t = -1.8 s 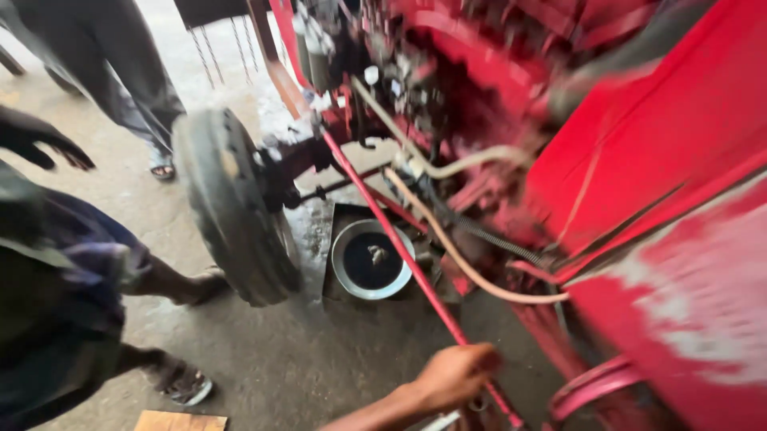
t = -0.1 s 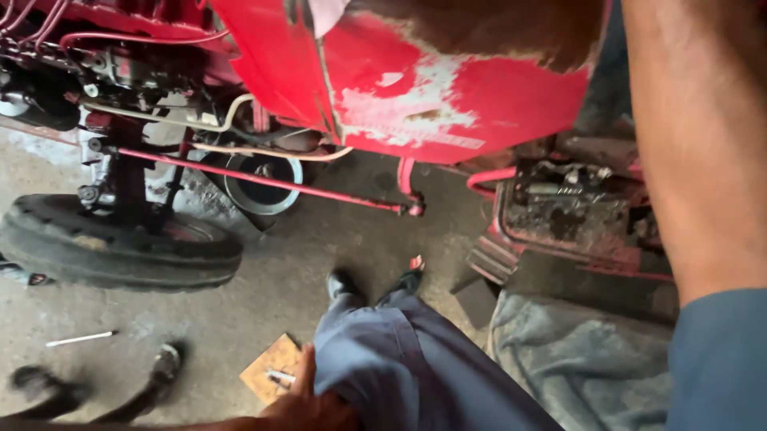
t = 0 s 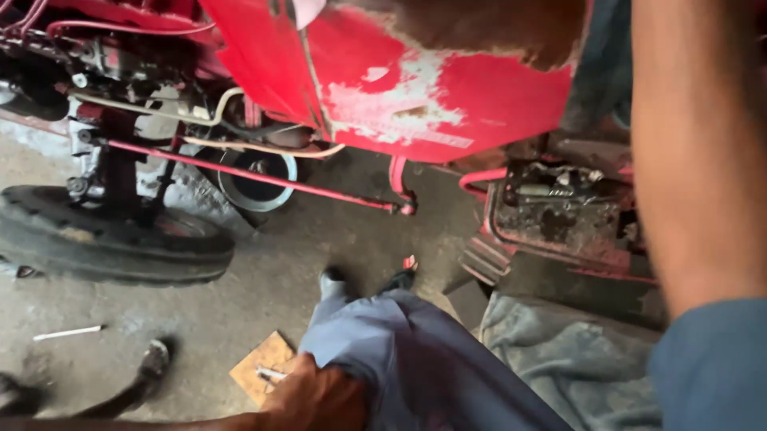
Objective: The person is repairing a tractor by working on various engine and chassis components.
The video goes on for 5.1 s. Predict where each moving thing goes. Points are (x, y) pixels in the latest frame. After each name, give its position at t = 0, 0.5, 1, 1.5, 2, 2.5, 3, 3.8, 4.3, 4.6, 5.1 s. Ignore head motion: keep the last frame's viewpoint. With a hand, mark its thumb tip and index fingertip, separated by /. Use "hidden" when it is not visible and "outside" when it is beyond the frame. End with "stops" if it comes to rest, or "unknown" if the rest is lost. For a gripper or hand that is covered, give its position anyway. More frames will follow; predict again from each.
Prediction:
right hand: (478, 104)/(473, 106) (398, 348)/(376, 344) (393, 369)/(386, 360) (405, 364)/(399, 357) (482, 311)/(472, 299) (509, 209)/(504, 207) (448, 169)/(448, 171) (439, 167)/(440, 165) (436, 166)/(435, 167) stops

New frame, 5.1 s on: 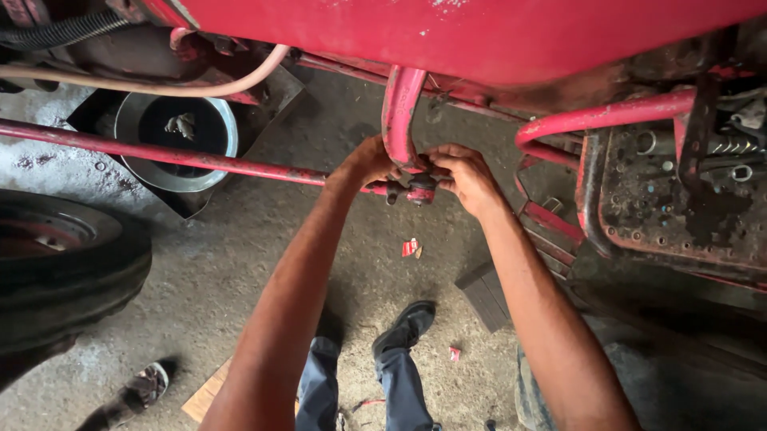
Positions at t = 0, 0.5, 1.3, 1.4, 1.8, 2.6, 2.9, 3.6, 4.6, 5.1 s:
left hand: (401, 162)/(408, 155) (410, 160)/(415, 154) (422, 159)/(422, 150) (421, 159)/(423, 152) (417, 168)/(420, 148) (414, 165)/(424, 161) (428, 163)/(434, 162) (426, 174)/(428, 174) (419, 175)/(419, 174) (411, 177)/(411, 174)
right hand: (435, 157)/(428, 156) (440, 161)/(432, 158) (443, 161)/(434, 158) (445, 161)/(435, 157) (449, 162)/(440, 158) (453, 155)/(449, 157) (452, 162)/(441, 155) (449, 173)/(445, 164) stops

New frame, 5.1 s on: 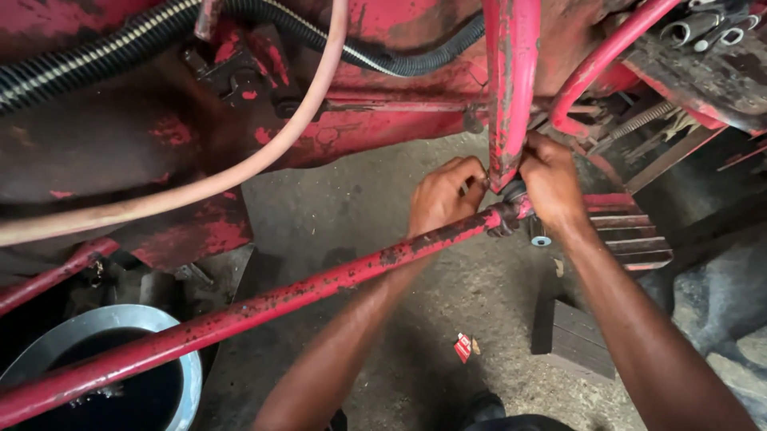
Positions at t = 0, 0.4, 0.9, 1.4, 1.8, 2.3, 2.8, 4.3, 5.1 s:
right hand: (517, 155)/(502, 149) (516, 157)/(501, 155) (514, 160)/(495, 156) (507, 153)/(491, 144) (512, 170)/(492, 160) (510, 172)/(491, 164) (513, 163)/(502, 164) (515, 158)/(495, 151) (511, 150)/(499, 155)

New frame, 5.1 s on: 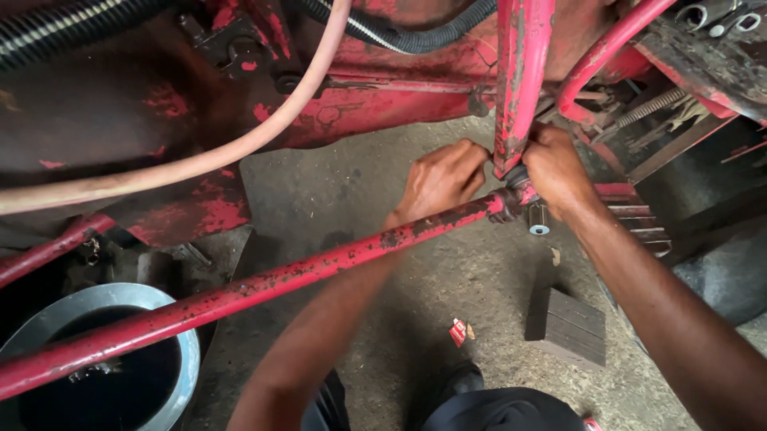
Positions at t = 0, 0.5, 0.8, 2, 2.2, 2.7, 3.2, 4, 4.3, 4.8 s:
left hand: (478, 173)/(481, 161) (480, 164)/(495, 154) (479, 163)/(497, 153) (494, 155)/(517, 139) (491, 153)/(510, 149) (490, 164)/(498, 154) (495, 169)/(507, 160) (499, 169)/(492, 158) (504, 142)/(498, 136) (530, 142)/(527, 156)
right hand: (513, 142)/(500, 147) (520, 146)/(505, 141) (521, 142)/(506, 138) (521, 144)/(506, 136) (519, 144)/(504, 140) (519, 145)/(501, 142) (521, 147)/(501, 143) (513, 143)/(497, 149) (520, 117)/(507, 129) outside

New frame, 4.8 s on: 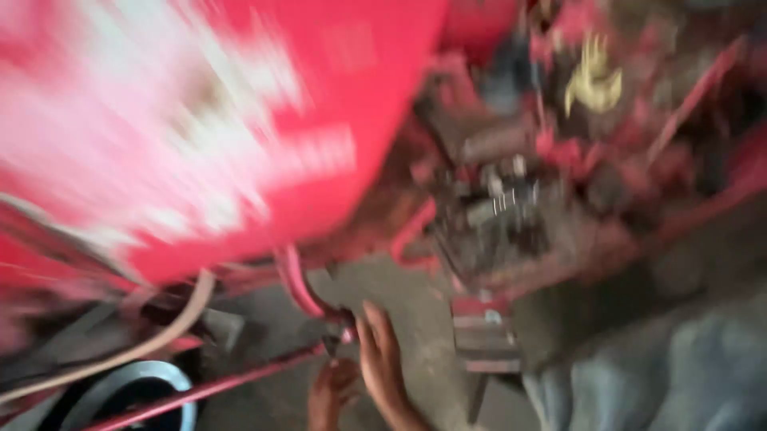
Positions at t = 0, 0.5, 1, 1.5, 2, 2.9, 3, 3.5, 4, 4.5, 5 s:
right hand: (362, 325)/(366, 309) outside outside outside outside outside outside outside outside outside outside

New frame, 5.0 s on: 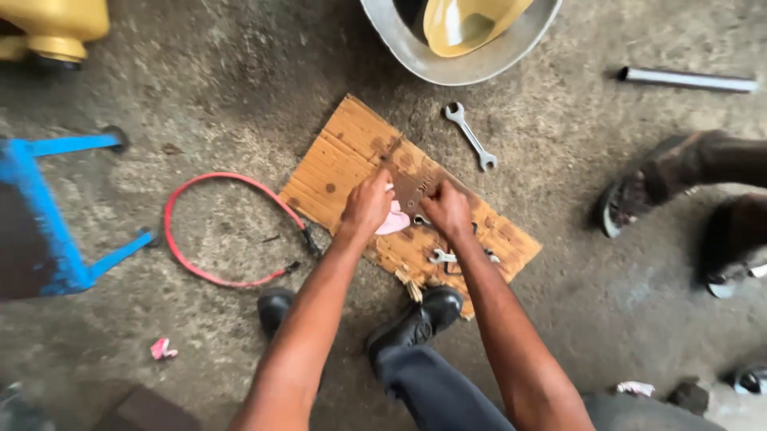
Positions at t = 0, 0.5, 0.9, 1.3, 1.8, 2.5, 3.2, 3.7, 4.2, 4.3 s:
small dark metal nut: (429, 189) outside hidden hidden hidden hidden hidden hidden hidden hidden
right hand: (428, 198)/(433, 196) outside unknown

